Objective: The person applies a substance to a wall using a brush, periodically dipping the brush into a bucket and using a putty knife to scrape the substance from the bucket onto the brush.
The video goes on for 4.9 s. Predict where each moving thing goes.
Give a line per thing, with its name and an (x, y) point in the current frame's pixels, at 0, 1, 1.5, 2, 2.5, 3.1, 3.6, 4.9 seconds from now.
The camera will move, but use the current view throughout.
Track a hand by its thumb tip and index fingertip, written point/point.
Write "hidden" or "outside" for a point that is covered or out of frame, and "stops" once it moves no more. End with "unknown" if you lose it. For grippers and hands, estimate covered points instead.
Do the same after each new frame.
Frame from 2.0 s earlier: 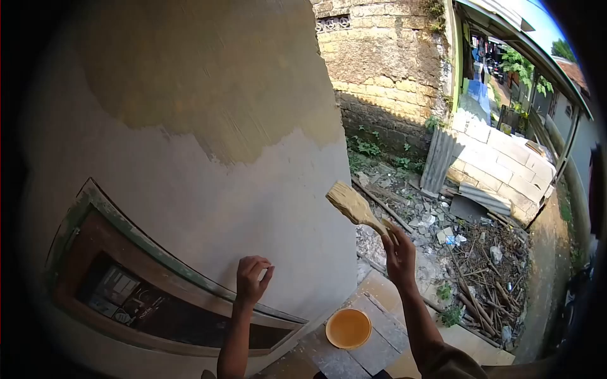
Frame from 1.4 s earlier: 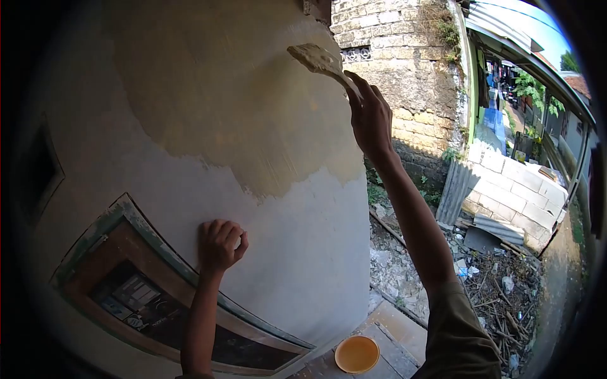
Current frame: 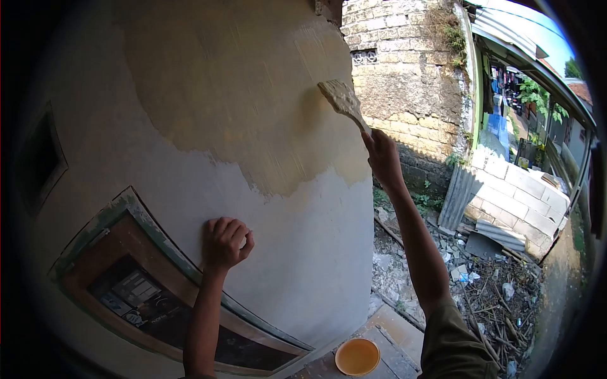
wide paint-coated brush: (349, 106) (318, 100) (341, 154) (347, 165) (328, 128) (373, 253) (370, 352) (366, 361)
right hand: (361, 134)/(369, 146) (335, 133)/(344, 140) (353, 187)/(358, 184) (360, 193)/(365, 195) (346, 161)/(353, 164) (389, 276)/(392, 272) (387, 358)/(392, 356) (377, 368)/(382, 358)

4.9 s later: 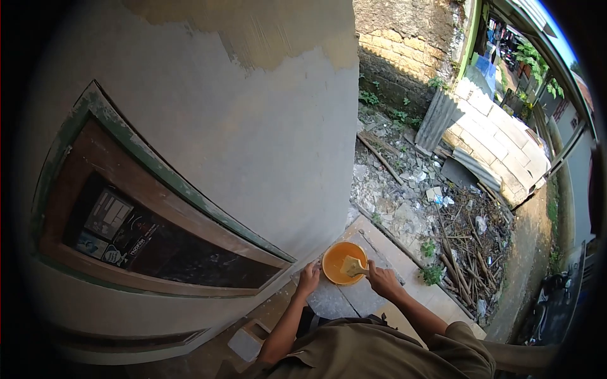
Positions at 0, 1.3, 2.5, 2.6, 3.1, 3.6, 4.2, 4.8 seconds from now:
wide paint-coated brush: (356, 268) (358, 268) (359, 263) (360, 263) (353, 174) (337, 63) (332, 102) (331, 92)
left hand: (316, 268)/(316, 260) (319, 264)/(318, 261) (319, 265)/(319, 262) (319, 265)/(319, 264) (275, 201)/(274, 190) (268, 117)/(277, 100) (268, 120)/(277, 100) unknown
right hand: (367, 277)/(371, 264) (373, 284)/(378, 269) (373, 280)/(380, 265) (376, 280)/(383, 264) (373, 201)/(385, 184) (355, 92)/(362, 86) (346, 126)/(348, 122) (345, 120)/(349, 115)

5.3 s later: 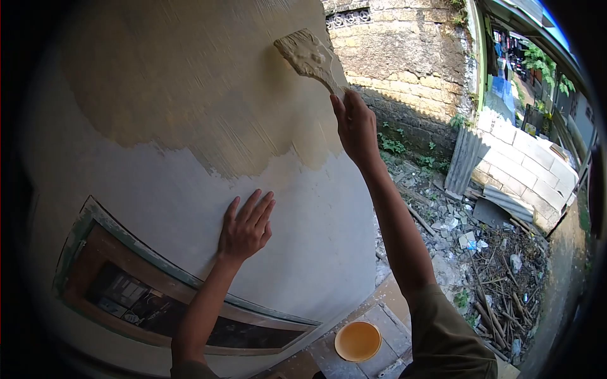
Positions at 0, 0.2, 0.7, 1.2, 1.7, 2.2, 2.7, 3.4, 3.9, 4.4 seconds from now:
wide paint-coated brush: (314, 61) (321, 93) (320, 113) (339, 166) (346, 215) (339, 317) (346, 325) (351, 335) (352, 341) (347, 346)
left hand: (266, 223)/(272, 202) (266, 222)/(272, 202) (266, 222)/(272, 202) (266, 222)/(272, 202) (268, 231)/(273, 220) (356, 345)/(366, 340) (356, 351)/(362, 344) (350, 358)/(357, 355) (352, 362)/(359, 357) (356, 367)/(360, 366)
right hand: (334, 99)/(342, 97) (339, 130)/(347, 132) (343, 152)/(350, 140) (354, 197)/(363, 181) (359, 241)/(369, 228) (356, 339)/(372, 322) (359, 354)/(376, 338) (381, 363)/(407, 354) (386, 365)/(410, 357) (410, 364)/(414, 367)

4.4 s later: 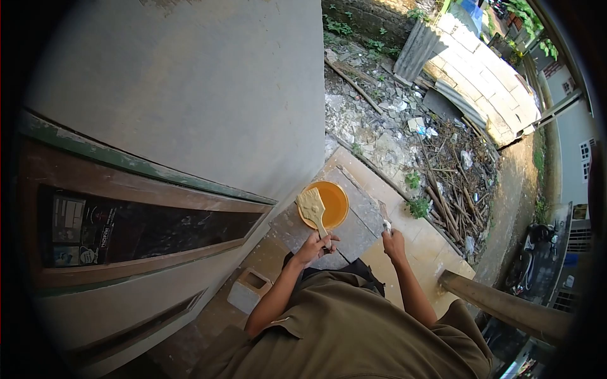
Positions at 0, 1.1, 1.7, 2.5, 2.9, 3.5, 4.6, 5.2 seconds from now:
white-handled putty knife: (385, 219) (331, 220) (324, 213) (329, 216) (336, 211) (338, 197) (338, 204) (348, 202)
left hand: (330, 235)/(332, 234) (328, 231)/(329, 240) (323, 231)/(325, 240) (325, 230)/(326, 238) (323, 231)/(322, 239) (325, 238)/(322, 243) (326, 235)/(325, 239) (312, 231)/(316, 239)
right hand: (382, 233)/(386, 237) (344, 237)/(355, 245) (336, 233)/(346, 239) (339, 234)/(348, 241) (342, 223)/(349, 231) (347, 212)/(359, 222) (339, 221)/(349, 229) (353, 224)/(361, 235)

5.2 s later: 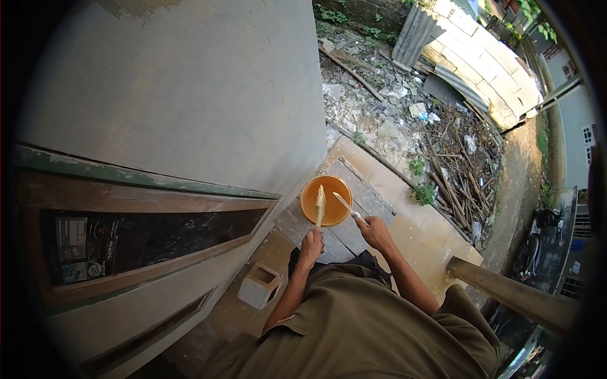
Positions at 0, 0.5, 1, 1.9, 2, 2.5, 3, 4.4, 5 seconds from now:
white-handled putty knife: (347, 207) (344, 218) (338, 218) (337, 215) (336, 215) (338, 209) (339, 215) (335, 211) (347, 216)
left hand: (316, 227)/(321, 235) (330, 230)/(328, 235) (333, 230)/(328, 230) (321, 233)/(313, 230) (320, 233)/(311, 230) (322, 235)/(315, 233) (324, 235)/(315, 234) (316, 236)/(312, 231) (322, 228)/(319, 232)
right hand: (357, 219)/(366, 229) (355, 234)/(364, 240) (346, 235)/(355, 238) (347, 224)/(357, 231) (344, 226)/(353, 233) (346, 217)/(356, 224) (349, 222)/(357, 228) (344, 226)/(353, 232) (356, 230)/(365, 238)

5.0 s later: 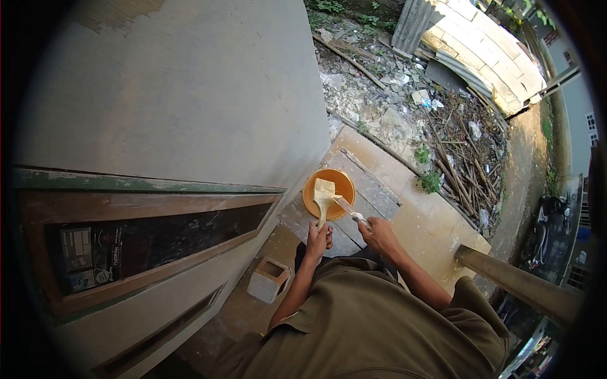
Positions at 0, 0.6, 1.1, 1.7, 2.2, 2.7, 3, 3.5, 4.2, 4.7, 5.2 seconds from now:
wide paint-coated brush: (323, 197) (325, 198) (336, 206) (323, 197) (334, 206) (326, 204) (328, 202) (331, 195) (325, 198) (327, 203) (318, 199)
white-handled putty knife: (350, 210) (350, 204) (350, 206) (353, 208) (353, 194) (344, 205) (351, 191) (348, 216) (345, 201) (347, 193) (341, 203)
left hand: (325, 223)/(322, 227) (325, 223)/(322, 227) (328, 228)/(324, 230) (324, 221)/(323, 226) (332, 231)/(331, 234) (328, 230)/(319, 231) (330, 228)/(320, 231) (331, 223)/(330, 231) (328, 226)/(327, 234) (327, 231)/(325, 240) (322, 228)/(321, 235)
right hand: (359, 224)/(369, 232) (363, 218)/(371, 222) (364, 216)/(372, 214) (366, 220)/(370, 227) (364, 207)/(371, 216) (352, 215)/(361, 225) (360, 202)/(366, 213) (360, 229)/(366, 238) (356, 211)/(365, 221) (358, 202)/(367, 211) (352, 215)/(360, 223)

